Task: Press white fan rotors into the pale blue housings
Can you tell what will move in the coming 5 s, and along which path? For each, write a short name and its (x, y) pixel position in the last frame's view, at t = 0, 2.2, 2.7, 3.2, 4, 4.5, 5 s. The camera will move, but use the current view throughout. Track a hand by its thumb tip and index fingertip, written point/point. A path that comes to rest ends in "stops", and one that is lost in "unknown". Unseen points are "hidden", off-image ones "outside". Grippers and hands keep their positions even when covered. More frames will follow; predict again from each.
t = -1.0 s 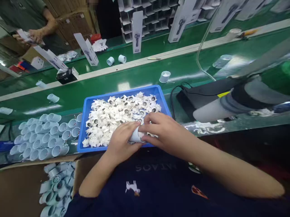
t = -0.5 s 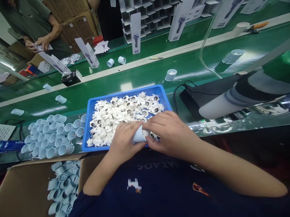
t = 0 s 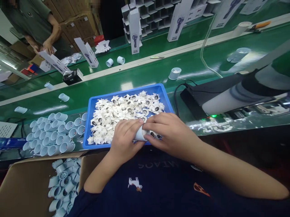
white dispenser bottle with green lid: (249, 89) (221, 99) hidden hidden (234, 79) (267, 79) (242, 93)
pale blue housing: (140, 133) (122, 85) stops
pale blue housing: hidden (83, 118) (87, 121) (109, 125) (161, 145) (141, 132) (96, 130)
left hand: (143, 135)/(144, 123) (92, 122)/(82, 113) (91, 119)/(87, 119) (116, 130)/(109, 116) (176, 154)/(157, 139) (146, 141)/(139, 121) (112, 130)/(101, 120)
right hand: (147, 132)/(144, 129) (201, 102)/(222, 86) unknown

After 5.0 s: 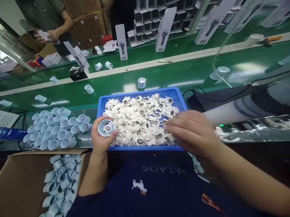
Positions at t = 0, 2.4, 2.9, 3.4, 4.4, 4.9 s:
white dispenser bottle with green lid: (254, 105) (254, 105) (272, 108) hidden hidden hidden
pale blue housing: (106, 128) (145, 85) stops
pale blue housing: (89, 89) (98, 82) (107, 119) (160, 144) (158, 142) (94, 132)
left hand: (118, 129)/(107, 118) (106, 74)/(104, 73) (106, 127)/(102, 107) (171, 161)/(166, 130) (166, 158)/(164, 128) (91, 134)/(90, 121)
right hand: (154, 125)/(149, 124) (259, 133)/(277, 123) (239, 116)/(239, 101) unknown

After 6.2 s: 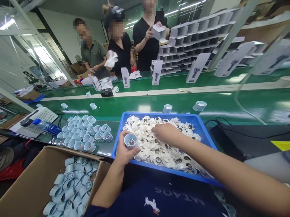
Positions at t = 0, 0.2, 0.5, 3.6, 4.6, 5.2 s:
white dispenser bottle with green lid: (272, 169) (272, 169) (272, 169) outside outside hidden
pale blue housing: (131, 141) (137, 140) (147, 142) (161, 108) stops
pale blue housing: hidden hidden hidden (179, 155) (194, 169) (138, 139)
white fan rotor: hidden (154, 127) (169, 134) hidden hidden hidden
left hand: (140, 148)/(130, 134) (146, 146)/(137, 132) (154, 150)/(146, 131) (190, 173)/(185, 144) (221, 188)/(195, 165) (150, 146)/(141, 128)
right hand: (157, 133)/(156, 135) (157, 131)/(155, 130) (172, 134)/(167, 135) outside/(254, 104) outside/(234, 130) unknown

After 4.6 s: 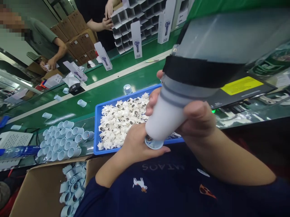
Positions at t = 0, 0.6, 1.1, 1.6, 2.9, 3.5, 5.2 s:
white dispenser bottle with green lid: (199, 75) hidden hidden hidden (241, 89) stops
pale blue housing: (154, 142) (104, 135) (98, 139) (96, 146) (108, 136) (131, 136) (132, 90)
white fan rotor: hidden hidden hidden hidden (143, 122) (143, 129) hidden
left hand: (173, 151)/(156, 138) (122, 134)/(111, 120) (115, 135)/(105, 128) (115, 141)/(105, 132) (122, 138)/(109, 122) (140, 141)/(133, 125) (116, 90)/(114, 87)

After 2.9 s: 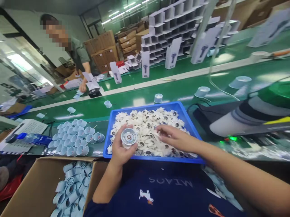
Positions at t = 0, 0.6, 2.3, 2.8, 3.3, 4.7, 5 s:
white dispenser bottle with green lid: (254, 115) (254, 115) (254, 115) (254, 115) (246, 110) (276, 117) (250, 109)
pale blue housing: (129, 138) (152, 143) (155, 101) stops
pale blue housing: (108, 104) (108, 104) (108, 104) (118, 92) (144, 134) (120, 133) (134, 131)
white fan rotor: (158, 133) (161, 139) hidden hidden hidden hidden hidden
left hand: (137, 144)/(126, 126) (154, 151)/(150, 134) (133, 99)/(132, 95) (121, 92)/(119, 91) (148, 144)/(143, 126) (131, 136)/(121, 124) (143, 136)/(134, 122)
right hand: (159, 138)/(155, 134) (163, 143)/(158, 136) unknown

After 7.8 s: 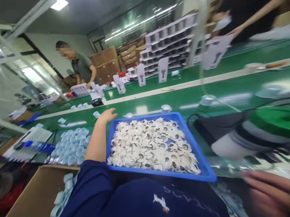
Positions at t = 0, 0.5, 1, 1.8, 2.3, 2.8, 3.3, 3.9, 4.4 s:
white dispenser bottle with green lid: (251, 134) (251, 134) (248, 134) (241, 133) (252, 132) (229, 127) stops
pale blue housing: hidden (99, 147) (147, 148) (173, 169) (159, 154) (121, 142) (126, 151) (139, 151) (146, 152)
white fan rotor: hidden hidden hidden hidden hidden hidden hidden (161, 147) (151, 152)
left hand: (116, 116)/(113, 112) (99, 152)/(100, 143) (150, 156)/(150, 139) (195, 190)/(178, 162) (165, 167)/(160, 143) (125, 147)/(117, 135) (137, 155)/(130, 141) (147, 158)/(140, 141) (150, 157)/(150, 144)

